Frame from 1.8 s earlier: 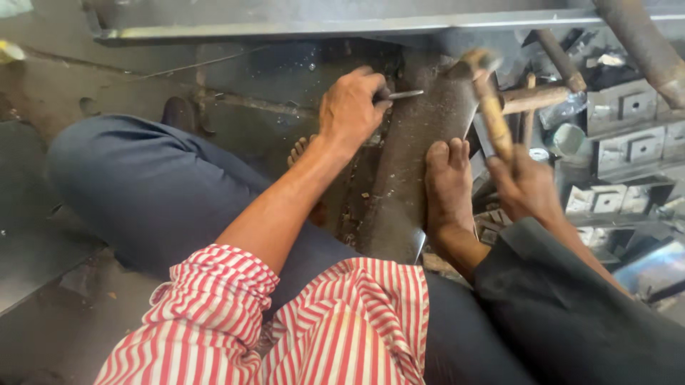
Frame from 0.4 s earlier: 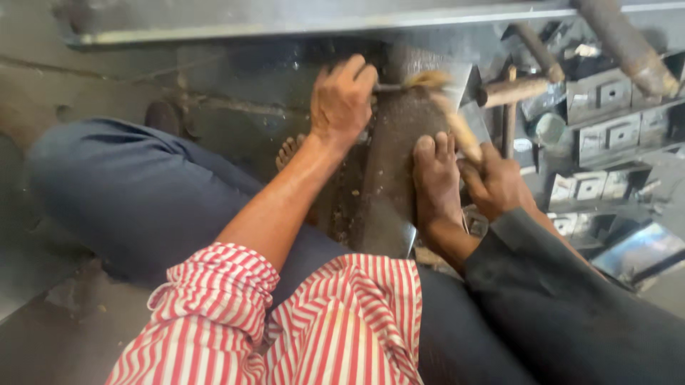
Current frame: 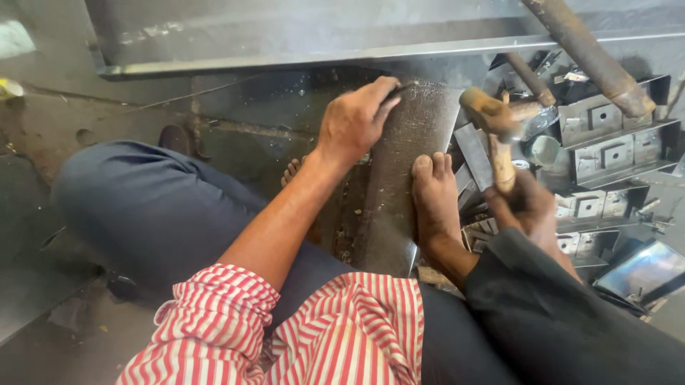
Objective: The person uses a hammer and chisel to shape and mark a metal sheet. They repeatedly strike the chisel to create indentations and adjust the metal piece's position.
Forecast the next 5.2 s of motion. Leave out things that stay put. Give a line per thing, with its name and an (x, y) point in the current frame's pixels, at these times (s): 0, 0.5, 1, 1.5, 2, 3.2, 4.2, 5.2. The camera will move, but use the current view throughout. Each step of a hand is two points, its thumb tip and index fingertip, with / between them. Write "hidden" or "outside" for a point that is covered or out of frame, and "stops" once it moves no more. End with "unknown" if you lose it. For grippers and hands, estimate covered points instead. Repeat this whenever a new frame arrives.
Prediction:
steel chisel punch: (394, 91) (425, 103) (430, 106) (383, 130) (386, 42) (419, 47) outside outside
small hammer with light wooden handle: (500, 152) (537, 149) (554, 174) (487, 218) hidden hidden hidden hidden
large heavy hammer: (573, 37) (573, 37) (573, 37) (573, 37) (573, 37) (618, 30) (636, 66) outside
left hand: (395, 98)/(393, 87) (424, 112)/(430, 92) (426, 105)/(435, 96) (365, 134)/(364, 131) (392, 76)/(379, 61) (430, 53)/(404, 58) outside (457, 9)/outside
right hand: (492, 191)/(498, 169) (553, 208)/(567, 164) (537, 203)/(547, 161) (435, 186)/(437, 183) (498, 173)/(521, 152) (573, 107)/(598, 82) (412, 183)/(413, 163) (403, 174)/(404, 156)

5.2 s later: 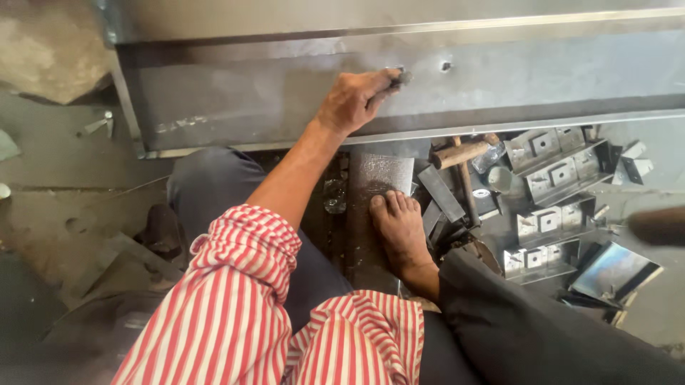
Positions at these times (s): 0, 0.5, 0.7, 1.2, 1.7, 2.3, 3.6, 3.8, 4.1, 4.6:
steel chisel punch: (396, 79) (366, 68) (378, 92) (394, 78) (132, 91) (52, 117) (407, 2) (410, 7) (413, 6) (386, 14)
large heavy hammer: (661, 227) (523, 158) (513, 137) (618, 97) (476, 116) (475, 99) (546, 67) (633, 51) (628, 62) (620, 78)
large ribbed sheet metal panel: (417, 27) (417, 27) (417, 27) outside outside outside outside stops
left hand: (397, 85)/(401, 73) (381, 74)/(377, 68) (381, 91)/(370, 74) (378, 91)/(364, 93) (147, 95)/(125, 103) (49, 118)/(27, 122) (417, 10)/outside (415, 19)/(412, 3) (416, 19)/outside (407, 10)/(399, 0)
right hand: (380, 212)/(379, 196) (506, 187)/(510, 182) (483, 171)/(490, 166) (541, 137)/(551, 130) (444, 176)/(441, 152) (442, 152)/(456, 137) (519, 144)/(517, 139) (535, 142)/(530, 137) (381, 202)/(383, 188) (557, 152)/(554, 161)

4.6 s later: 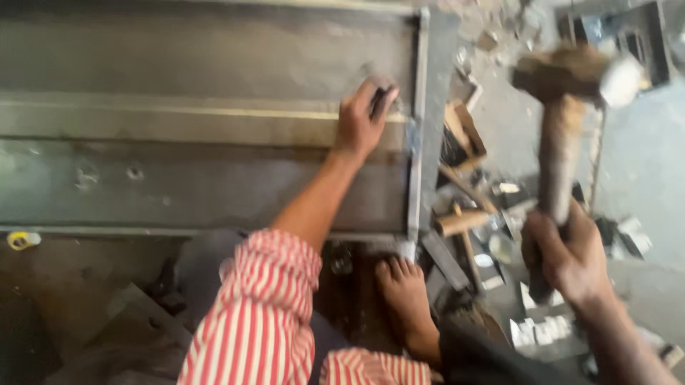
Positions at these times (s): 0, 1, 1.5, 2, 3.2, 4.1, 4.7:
steel chisel punch: (380, 98) (397, 131) (393, 142) (395, 133) (390, 79) (408, 86) (397, 96)
large heavy hammer: (557, 160) (643, 242) (672, 242) (510, 196) (533, 149) (533, 168) (532, 182)
left hand: (397, 96)/(390, 89) (403, 140)/(392, 132) (401, 147)/(400, 135) (403, 144)/(403, 136) (401, 83)/(393, 72) (406, 91)/(405, 78) (408, 103)/(402, 94)
right hand: (531, 212)/(530, 219) (619, 271)/(603, 259) (402, 250)/(406, 243) (493, 242)/(501, 244) (502, 199)/(518, 191) (371, 253)/(369, 241) (517, 220)/(515, 226)

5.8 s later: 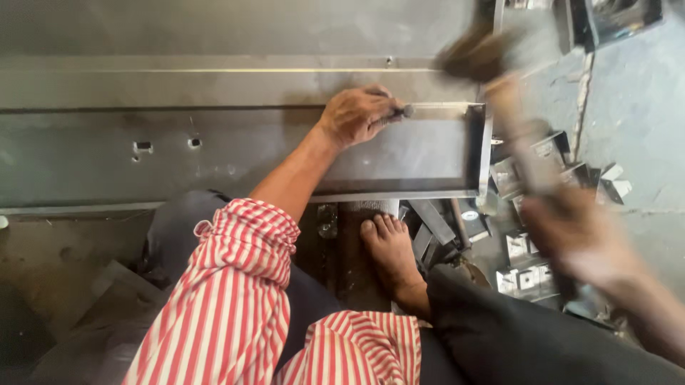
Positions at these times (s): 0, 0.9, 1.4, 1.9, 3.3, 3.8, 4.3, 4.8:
steel chisel punch: (398, 112) (232, 69) (336, 51) (391, 35) (391, 86) (393, 94) (393, 113) (377, 110)
large heavy hammer: (524, 144) (413, 160) (499, 155) (501, 130) (508, 154) (533, 143) (657, 260) (497, 162)
large ribbed sheet metal panel: (209, 70) (199, 70) (264, 73) stops
left hand: (395, 110)/(398, 101) (251, 62)/(251, 62) (352, 49)/(341, 40) (397, 45)/(386, 35) (398, 102)/(390, 92) (398, 107)/(388, 97) (395, 119)/(395, 109) (389, 113)/(386, 103)
right hand: (401, 222)/(402, 212) (420, 189)/(429, 185) (487, 181)/(491, 192) (490, 176)/(489, 175) (495, 195)/(496, 196) (513, 207)/(514, 205) (374, 226)/(374, 214) (495, 203)/(503, 202)

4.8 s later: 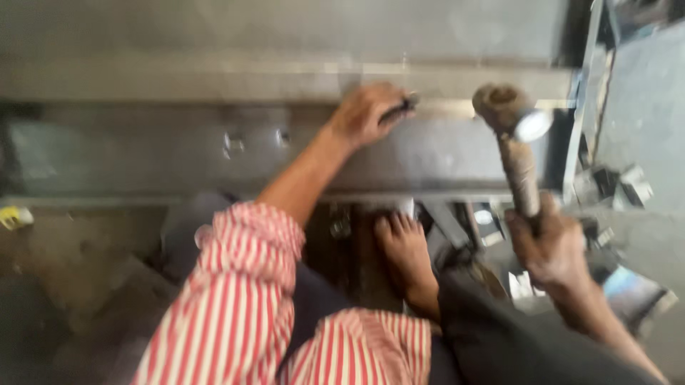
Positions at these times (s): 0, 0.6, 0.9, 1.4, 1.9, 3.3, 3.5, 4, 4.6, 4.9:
steel chisel punch: (400, 108) (350, 51) (393, 24) (436, 25) (439, 43) (435, 96) (438, 108) (433, 114) (322, 37) (334, 6)
large heavy hammer: (520, 171) (526, 169) (545, 160) (541, 125) (621, 89) (542, 167) (661, 187) (560, 172) (476, 159) (534, 140)
large ribbed sheet metal panel: (278, 66) (358, 58) (375, 69) (378, 60) (378, 60) (378, 60) (378, 60) (378, 60) (398, 62) (417, 40)
left hand: (412, 111)/(411, 102) (358, 54)/(352, 48) (410, 32)/(399, 22) (443, 37)/(431, 26) (439, 48)/(435, 36) (439, 109)/(429, 97) (437, 113)/(439, 102) (434, 117)/(437, 109) (349, 47)/(347, 44) (353, 24)/(344, 23)
right hand: (515, 213)/(523, 213) (515, 199)/(524, 204) (535, 191)/(544, 203) (528, 174)/(525, 176) (410, 215)/(412, 208) (512, 218)/(510, 217) (406, 226)/(410, 212) (393, 234)/(394, 222) (476, 192)/(477, 199) (523, 182)/(527, 192)

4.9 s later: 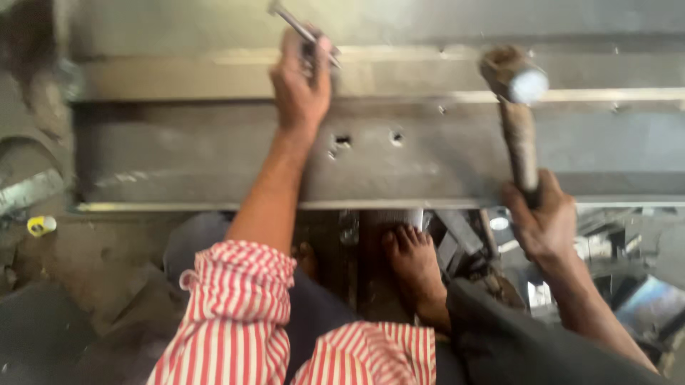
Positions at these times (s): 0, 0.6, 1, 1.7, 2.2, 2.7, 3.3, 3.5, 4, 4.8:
steel chisel punch: (306, 34) (371, 22) (392, 36) (401, 47) (381, 46) (414, 97) (403, 120) (406, 122) (386, 82) (332, 160)
large heavy hammer: (520, 144) (542, 156) (548, 121) (524, 151) (510, 170) (505, 171) (519, 150) (506, 170) (477, 217) hidden
large ribbed sheet metal panel: (391, 59) (423, 72) (412, 73) (412, 73) (412, 73) (412, 73) (412, 73) (412, 73) (412, 90) outside
left hand: (326, 49)/(318, 48) (389, 37)/(376, 28) (404, 44)/(392, 36) (404, 53)/(398, 42) (403, 59)/(391, 49) (416, 112)/(408, 101) (408, 123)/(413, 112) (408, 125)/(410, 114) (393, 98)/(387, 90) (336, 149)/(343, 140)
right hand: (512, 188)/(518, 197) (534, 196)/(541, 207) (536, 178)/(535, 186) (386, 241)/(386, 231) (505, 210)/(504, 219) (499, 214)/(501, 210) (394, 238)/(394, 226) (388, 242)/(386, 228) (481, 249)/(496, 239) (389, 242)/(392, 226)

